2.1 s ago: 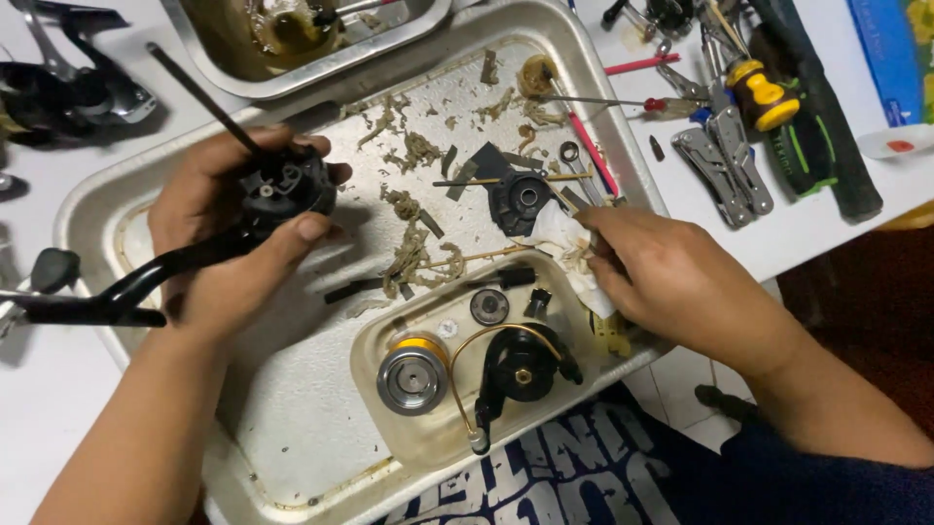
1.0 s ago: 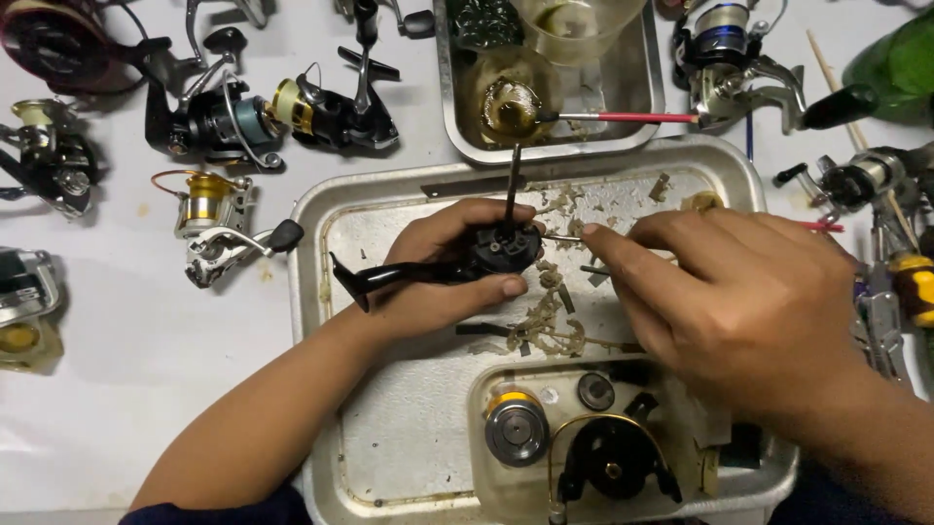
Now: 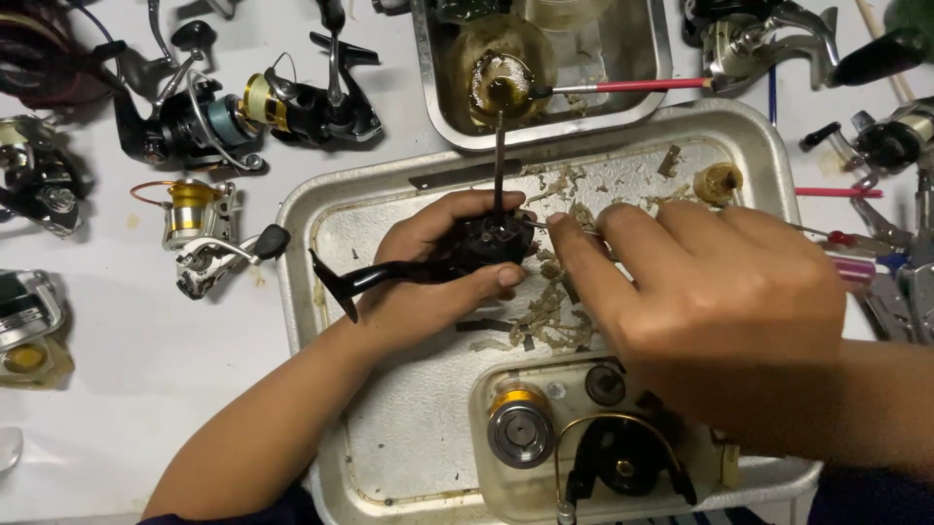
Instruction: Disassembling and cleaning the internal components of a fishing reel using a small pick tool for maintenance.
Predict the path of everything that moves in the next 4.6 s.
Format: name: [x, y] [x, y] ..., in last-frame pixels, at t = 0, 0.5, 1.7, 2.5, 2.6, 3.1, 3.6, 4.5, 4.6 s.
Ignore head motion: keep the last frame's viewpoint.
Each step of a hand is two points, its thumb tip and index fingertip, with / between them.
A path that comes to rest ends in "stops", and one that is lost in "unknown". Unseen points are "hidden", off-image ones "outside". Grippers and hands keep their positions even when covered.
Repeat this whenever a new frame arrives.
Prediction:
black fishing reel body with shaft: [479, 248] [478, 248] [477, 250] [485, 255] [485, 255] [489, 268] stops
pink-handled screwdriver: [700, 251] [714, 221] [710, 208] [707, 231] [706, 234] [730, 203] [736, 200] [737, 232] [738, 229]
left hand: [517, 271]/[510, 203] [518, 275]/[510, 205] [513, 277]/[506, 206] [524, 286]/[519, 211] [523, 287]/[519, 211] [523, 303]/[524, 230] [522, 303]/[523, 231] [519, 306]/[519, 236] [513, 307]/[516, 238]
right hand: [582, 232]/[576, 218] [577, 248]/[575, 224] [593, 242]/[575, 224] [571, 260]/[566, 218] [574, 259]/[556, 215] [544, 254]/[566, 245] [561, 255]/[579, 258] [567, 265]/[577, 279] [564, 266]/[579, 284]

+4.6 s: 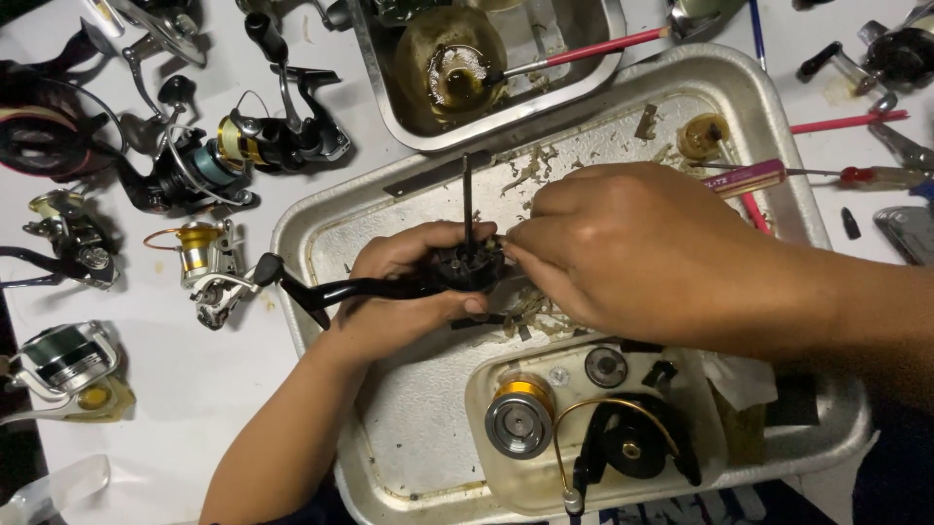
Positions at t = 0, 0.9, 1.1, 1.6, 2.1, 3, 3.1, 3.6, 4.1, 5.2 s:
black fishing reel body with shaft: [455, 270] [461, 266] [460, 270] [446, 277] [442, 282] [442, 288] [444, 289] [462, 298] [460, 290] [448, 284]
pink-handled screwdriver: [698, 191] [701, 226] [692, 237] [689, 214] [680, 211] [678, 214] [678, 214] [705, 235] [709, 247] [688, 212]
left hand: [484, 303]/[480, 233] [493, 293]/[476, 226] [495, 296]/[475, 226] [480, 299]/[464, 236] [471, 302]/[457, 243] [473, 309]/[465, 250] [475, 312]/[465, 252] [503, 320]/[489, 256] [501, 299]/[480, 248] [482, 312]/[466, 231]
right hand: [521, 257]/[544, 272] [551, 279]/[544, 260] [527, 278]/[540, 273] [547, 271]/[552, 287] [524, 269]/[530, 269] [532, 285]/[540, 283] [536, 283]/[539, 278] [571, 285]/[561, 328] [547, 273]/[511, 272] [560, 253]/[519, 240]

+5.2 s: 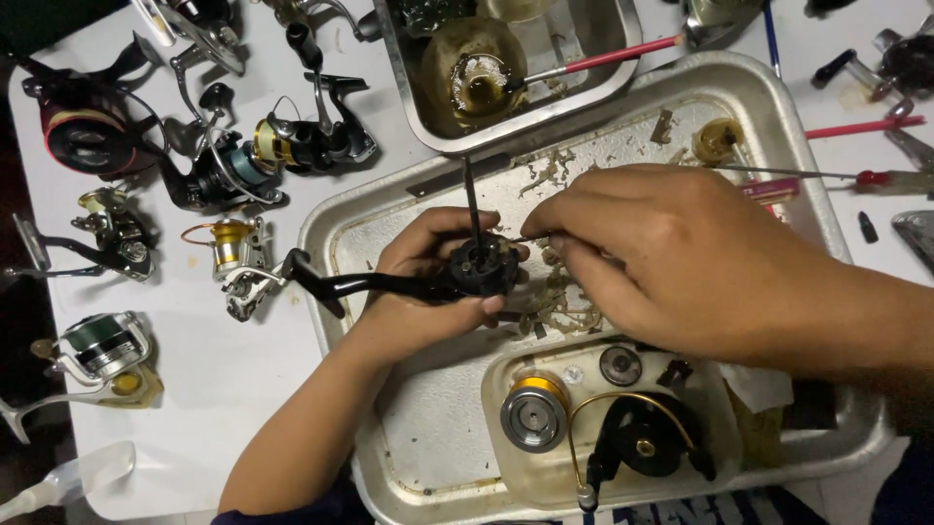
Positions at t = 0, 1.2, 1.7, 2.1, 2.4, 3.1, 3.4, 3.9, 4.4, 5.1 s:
black fishing reel body with shaft: [467, 274] [466, 241] [466, 240] [441, 225] [445, 232] [450, 230] [454, 227] [447, 222] [440, 227] [440, 228]
pink-handled screwdriver: [700, 201] [574, 248] [570, 244] [594, 215] [611, 224] [617, 230] [621, 218] [603, 224] [596, 212] hidden
left hand: [499, 301]/[485, 224] [488, 283]/[434, 143] [490, 279]/[437, 155] [470, 259]/[403, 167] [483, 265]/[402, 175] [488, 255]/[412, 195] [483, 251]/[416, 210] [475, 244]/[404, 191] [466, 251]/[407, 181] [469, 255]/[414, 185]
right hand: [576, 240]/[536, 229] [505, 257]/[503, 248] [512, 245]/[516, 240] [558, 235]/[506, 224] [545, 248]/[520, 239] [567, 251]/[509, 217] [579, 233]/[519, 203] [563, 229]/[517, 206] [548, 221]/[506, 213] [546, 218]/[517, 204]

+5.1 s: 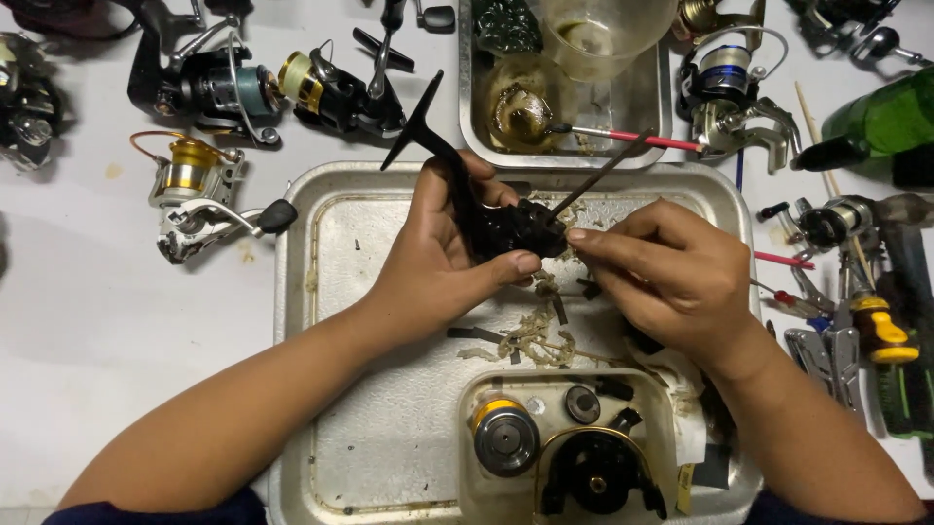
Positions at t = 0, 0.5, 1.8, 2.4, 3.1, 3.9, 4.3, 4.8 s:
black fishing reel body with shaft: [506, 229] [515, 235] [524, 262] [526, 266] [498, 219] [501, 284] [488, 241] [485, 222]
pink-handled screwdriver: hidden hidden [637, 286] [634, 284] [650, 274] [625, 295] [612, 306] [568, 301]
left hand: [530, 263]/[491, 180] [536, 269]/[492, 201] [554, 297]/[557, 228] [559, 305]/[566, 220] [530, 257]/[522, 194] [520, 322]/[553, 267] [512, 274]/[513, 191] [506, 258]/[500, 186]
right hand: [591, 251]/[578, 231] [577, 254]/[585, 234] [579, 271]/[584, 260] [581, 273]/[585, 266] [617, 254]/[619, 249] [580, 280]/[582, 280] [624, 251]/[622, 257] [579, 265]/[575, 261]

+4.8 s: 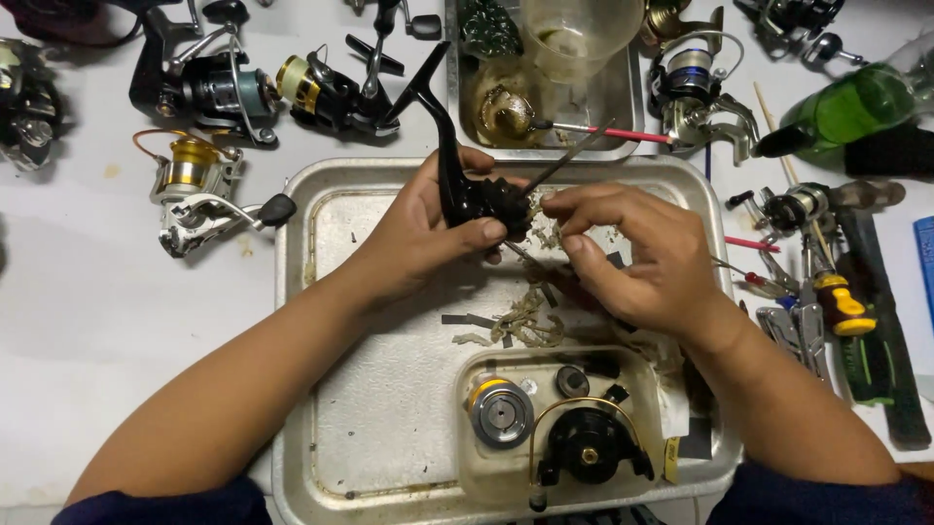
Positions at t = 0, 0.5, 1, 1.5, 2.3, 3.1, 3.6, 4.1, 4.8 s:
black fishing reel body with shaft: [482, 201] [488, 214] [492, 218] [496, 223] [499, 210] [484, 205] [490, 205] [480, 214] [486, 217]
left hand: [502, 231]/[494, 170] [506, 247]/[503, 181] [508, 248]/[505, 187] [515, 257]/[509, 189] [521, 242]/[503, 145] [521, 233]/[469, 139] [535, 260]/[545, 236] [518, 233]/[521, 224] [528, 250]/[530, 241]
right hand: [568, 236]/[564, 234] [565, 268]/[568, 262] [558, 281]/[567, 274] [578, 282]/[579, 277] [588, 245]/[593, 243] [573, 241]/[583, 221] [554, 258]/[586, 247] [564, 246]/[565, 237] [545, 249]/[554, 242]

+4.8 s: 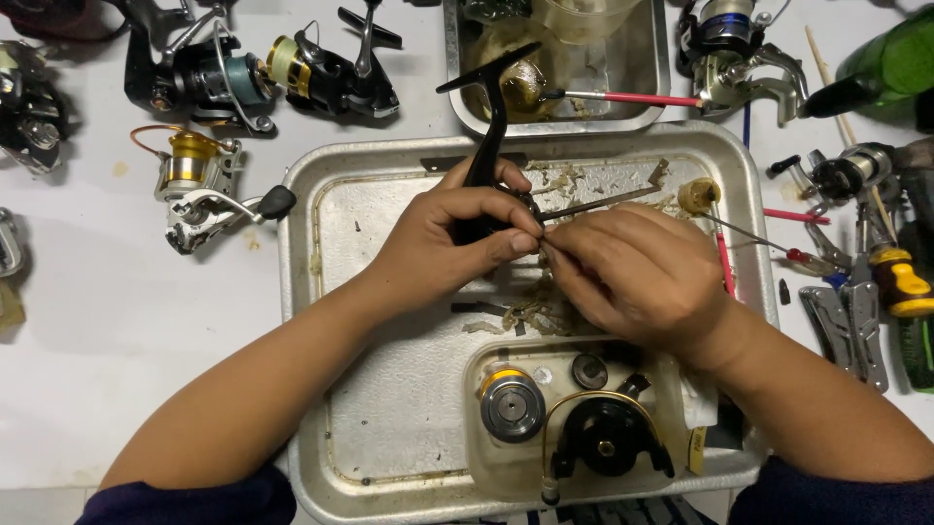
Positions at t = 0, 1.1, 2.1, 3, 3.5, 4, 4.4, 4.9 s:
black fishing reel body with shaft: [485, 207] [496, 201] [430, 171] [446, 163] [460, 159] [456, 180] [488, 240] [488, 241]
left hand: [531, 243]/[533, 232] [515, 232]/[515, 160] [459, 209]/[427, 87] [417, 148]/[464, 135] [418, 140]/[479, 118] [426, 145]/[472, 146] [472, 200]/[522, 211] [475, 192]/[518, 213]
right hand: [548, 243]/[557, 235] [602, 244]/[607, 224] [547, 233]/[545, 223] [550, 250]/[539, 235] [585, 219]/[581, 211] [628, 229]/[626, 181] [546, 235]/[545, 197] [524, 200]/[511, 197]

